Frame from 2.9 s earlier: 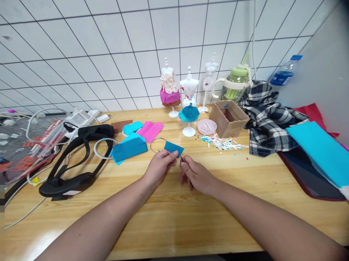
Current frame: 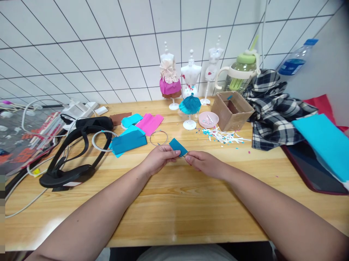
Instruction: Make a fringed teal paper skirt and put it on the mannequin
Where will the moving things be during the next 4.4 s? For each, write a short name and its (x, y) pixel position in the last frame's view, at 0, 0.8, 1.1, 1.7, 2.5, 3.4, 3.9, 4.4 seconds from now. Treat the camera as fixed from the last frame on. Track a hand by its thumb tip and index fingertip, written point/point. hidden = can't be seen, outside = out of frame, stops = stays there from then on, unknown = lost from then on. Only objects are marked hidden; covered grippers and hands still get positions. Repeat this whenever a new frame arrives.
left hand: (182, 153)/(175, 156) (181, 148)/(175, 152) (181, 148)/(177, 152) (181, 148)/(177, 151) (182, 152)/(179, 154) (181, 152)/(179, 153) (180, 148)/(177, 151) (180, 148)/(179, 149)
right hand: (185, 157)/(192, 165) (181, 158)/(184, 163) (181, 157)/(181, 162) (181, 157)/(181, 161) (185, 154)/(189, 164) (184, 157)/(192, 165) (182, 157)/(183, 162) (181, 156)/(180, 160)

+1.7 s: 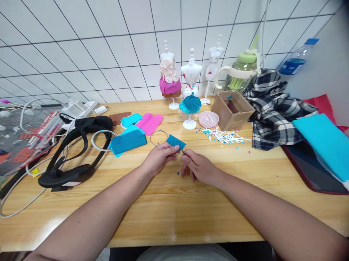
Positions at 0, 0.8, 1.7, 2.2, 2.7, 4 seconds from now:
right hand: (181, 157)/(181, 161) (185, 154)/(189, 164) (184, 157)/(192, 165) (182, 157)/(183, 162) (181, 156)/(180, 160) (184, 154)/(187, 163)

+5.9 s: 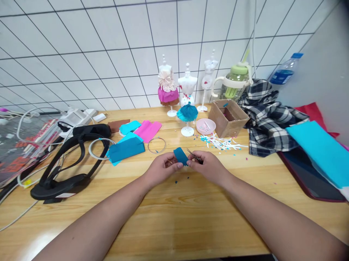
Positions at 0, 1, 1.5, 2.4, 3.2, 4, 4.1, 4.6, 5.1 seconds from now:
small folded teal paper strip: (181, 156) (171, 148) (173, 149) (171, 150) (173, 151) (172, 151) (172, 150) (175, 153) (171, 149)
small black thread snips: (196, 157) (182, 162) (181, 162) (181, 164) (184, 162) (182, 161) (183, 163) (195, 156) (193, 158)
left hand: (185, 168)/(184, 164) (176, 152)/(175, 154) (178, 154)/(177, 156) (177, 153)/(176, 155) (178, 157)/(178, 158) (177, 156)/(176, 156) (177, 155)/(176, 155) (182, 159)/(184, 158) (177, 153)/(176, 154)
right hand: (187, 162)/(188, 164) (180, 166)/(182, 170) (178, 165)/(179, 168) (181, 166)/(182, 172) (182, 163)/(185, 171) (182, 165)/(188, 173) (182, 164)/(186, 173) (182, 162)/(183, 160) (186, 163)/(185, 160)

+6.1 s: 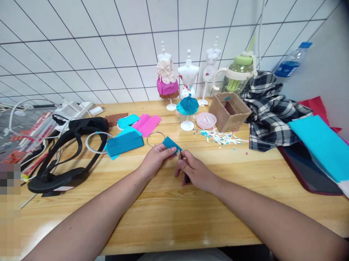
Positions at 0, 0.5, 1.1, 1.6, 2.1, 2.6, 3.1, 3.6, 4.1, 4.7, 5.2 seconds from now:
small folded teal paper strip: (172, 144) (171, 144) (171, 145) (171, 145) (172, 146) (172, 146) (170, 144) (171, 145) (172, 145) (150, 136) (161, 138)
small black thread snips: (183, 161) (183, 155) (184, 154) (183, 155) (184, 156) (184, 156) (185, 155) (185, 159) (186, 159) (199, 135) (206, 133)
left hand: (178, 149)/(177, 152) (176, 148)/(174, 149) (177, 150)/(174, 151) (177, 152)/(177, 152) (178, 152)/(178, 152) (178, 152)/(177, 152) (177, 149)/(176, 149) (178, 151)/(177, 151) (178, 151)/(178, 153) (154, 136)/(151, 142) (168, 142)/(166, 143)
right hand: (177, 161)/(178, 163) (182, 157)/(181, 164) (184, 155)/(187, 163) (184, 156)/(186, 163) (183, 158)/(185, 165) (184, 158)/(188, 166) (183, 157)/(184, 162) (180, 159)/(181, 163) (179, 159)/(181, 163) (196, 137)/(190, 139) (204, 134)/(197, 136)

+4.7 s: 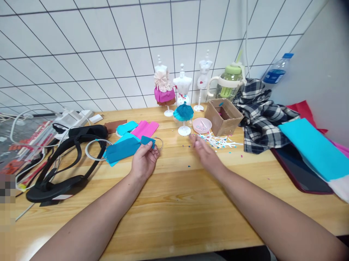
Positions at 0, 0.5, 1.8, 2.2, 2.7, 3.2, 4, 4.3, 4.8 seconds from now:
small folded teal paper strip: (148, 142) (159, 144) (176, 156) (180, 159) (182, 173) (174, 167) (171, 170) (169, 167) (166, 164)
small black thread snips: (195, 141) (202, 138) (196, 145) (199, 147) (192, 157) (192, 155) (194, 153) (188, 153) (182, 162)
left hand: (153, 143)/(149, 148) (166, 148)/(164, 148) (169, 155)/(172, 163) (171, 159)/(170, 169) (178, 174)/(176, 144) (180, 161)/(176, 168) (182, 164)/(177, 169) (178, 159)/(174, 165) (176, 156)/(173, 159)
right hand: (192, 143)/(187, 144) (199, 139)/(193, 141) (190, 150)/(186, 143) (188, 151)/(189, 141) (183, 164)/(179, 158) (183, 164)/(181, 154) (185, 162)/(183, 152) (186, 154)/(184, 158) (181, 163)/(186, 171)

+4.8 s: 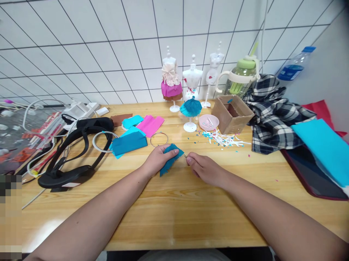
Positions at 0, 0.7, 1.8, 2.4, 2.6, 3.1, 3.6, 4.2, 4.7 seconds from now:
left hand: (181, 151)/(178, 154) (181, 151)/(177, 155) (183, 157)/(176, 160) (183, 157)/(177, 160) (183, 158)/(177, 161) (183, 156)/(177, 159) (181, 153)/(178, 155) (182, 153)/(178, 156) (180, 150)/(177, 154)

